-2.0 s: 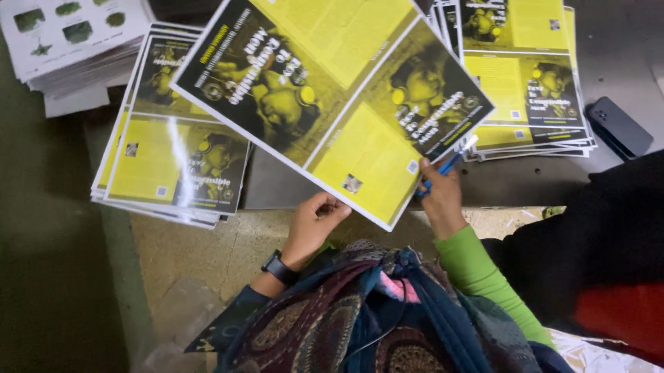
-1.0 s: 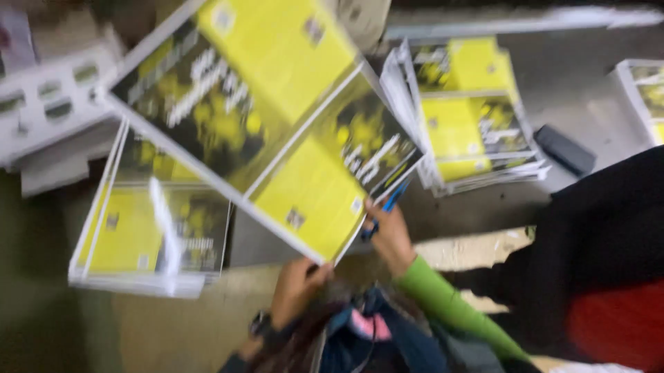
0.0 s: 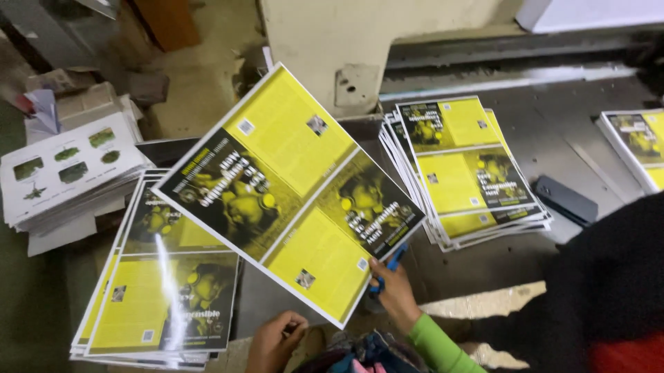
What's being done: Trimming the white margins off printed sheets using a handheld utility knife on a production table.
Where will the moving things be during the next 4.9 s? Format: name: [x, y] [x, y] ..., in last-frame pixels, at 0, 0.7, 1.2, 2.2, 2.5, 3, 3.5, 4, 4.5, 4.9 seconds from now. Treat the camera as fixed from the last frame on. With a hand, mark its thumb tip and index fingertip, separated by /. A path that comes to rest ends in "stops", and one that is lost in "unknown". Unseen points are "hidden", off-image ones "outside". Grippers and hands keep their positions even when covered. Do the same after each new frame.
blue utility knife: [392, 264] [489, 252] [521, 226] [371, 254] [381, 259] [401, 264] [406, 260] [425, 239] [384, 241] [371, 249]
yellow and black printed sheet: [298, 202] [457, 167] [470, 157] stops
yellow and black printed sheet: [171, 257] [174, 253] [179, 263] [272, 254] [277, 236] [302, 217] [305, 221] [319, 186] [290, 266] [297, 251]
left hand: [307, 318]/[306, 331] [248, 286]/[215, 262] [242, 292]/[227, 274] [211, 361]/[187, 350] [217, 345]/[222, 335] [223, 339]/[230, 322] [227, 335]/[231, 318] [218, 340]/[193, 319] [209, 317]/[218, 295] [284, 288]/[269, 257]
right hand: [371, 260]/[373, 262] [482, 231]/[488, 231] [505, 225]/[506, 218] [346, 260]/[352, 255] [357, 255]/[362, 249] [380, 253]/[389, 251] [383, 252]/[392, 249] [399, 227]/[408, 228] [364, 253]/[361, 252] [367, 259]/[357, 257]

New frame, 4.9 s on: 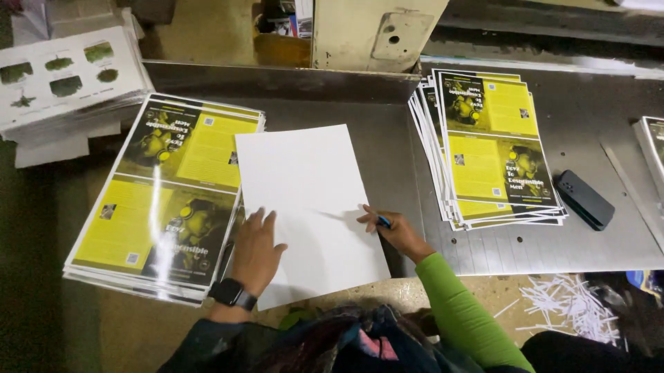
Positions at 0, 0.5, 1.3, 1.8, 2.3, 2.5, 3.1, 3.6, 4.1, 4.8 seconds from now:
blue utility knife: [381, 220] [401, 195] [354, 131] [356, 133] [360, 147] [363, 154] [372, 178] [381, 201] [384, 211] [392, 231]
yellow and black printed sheet: [306, 210] [310, 189] [303, 182] [303, 183] [305, 185] [305, 186] [303, 185] [303, 185] [300, 182] [297, 182]
left hand: [285, 245]/[273, 212] [349, 168]/[343, 142] [347, 146]/[340, 124] stops
right hand: [375, 230]/[365, 226] [396, 206]/[395, 196] [357, 140]/[354, 126] [357, 139]/[354, 128] [364, 154]/[359, 143] [368, 163]/[363, 151] [378, 188]/[372, 176] [386, 210]/[380, 197] [389, 223]/[384, 207] [394, 243]/[392, 228]

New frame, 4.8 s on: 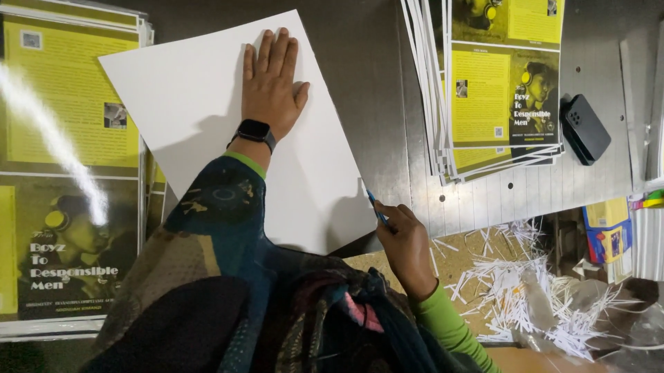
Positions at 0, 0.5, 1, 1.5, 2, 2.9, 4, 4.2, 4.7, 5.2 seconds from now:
blue utility knife: [376, 206] [386, 234] [393, 255] [417, 258] [445, 285] outside [503, 290] [509, 293] [489, 279] [466, 256]
yellow and black printed sheet: [237, 140] [229, 138] [229, 136] [251, 150] [260, 167] outside outside [284, 348] [313, 334] [336, 314]
left hand: [308, 82]/[295, 39] [306, 81]/[293, 37] [305, 80]/[291, 37] [342, 222]/[339, 168] [283, 262]/[300, 239] outside outside outside outside outside
right hand: [379, 223]/[375, 201] [392, 251]/[385, 229] [398, 270]/[391, 252] [417, 277]/[418, 266] [417, 297]/[424, 283] outside [497, 304]/[508, 282] [495, 302]/[513, 280] [464, 300]/[473, 252] [434, 258]/[441, 257]

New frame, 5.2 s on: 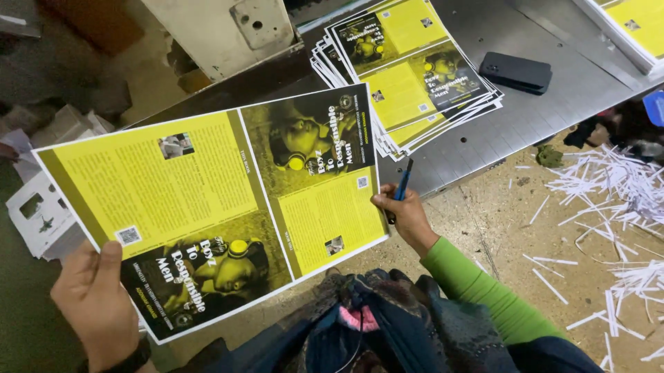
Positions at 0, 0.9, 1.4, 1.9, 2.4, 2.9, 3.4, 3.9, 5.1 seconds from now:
blue utility knife: [402, 186] [443, 171] [465, 169] [459, 173] [403, 193] [377, 198] [361, 198] [321, 173] [314, 173]
yellow and black printed sheet: [249, 199] [303, 166] [330, 162] [332, 166] [288, 175] [119, 163] [234, 200] stops
left hand: [114, 241]/[116, 225] [181, 233]/[178, 201] [215, 229]/[208, 200] [224, 229]/[218, 204] [233, 251]/[221, 289] [156, 258]/[138, 230] [305, 202]/[306, 177] [312, 213]/[312, 187] [315, 210]/[314, 181]
right hand: [377, 197]/[383, 195] [406, 177]/[413, 172] [431, 178]/[436, 175] [428, 182]/[432, 178] [381, 199]/[382, 196] [366, 220]/[362, 204] [362, 207]/[361, 204] [323, 182]/[322, 168] [317, 179]/[311, 171]

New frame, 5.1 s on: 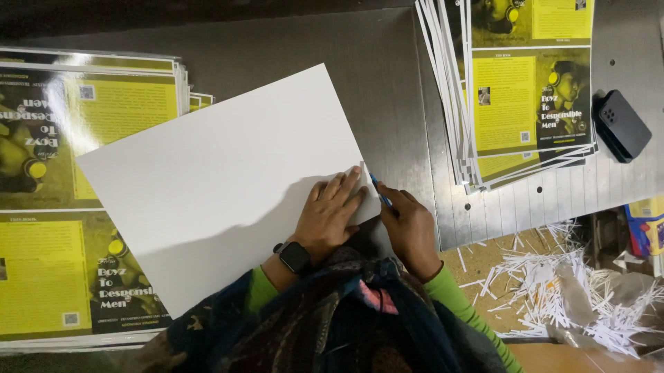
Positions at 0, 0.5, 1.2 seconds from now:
blue utility knife: [381, 193] [390, 218] [397, 242]
right hand: [384, 205]/[376, 186] [392, 231]/[387, 213] [405, 265]/[400, 243]

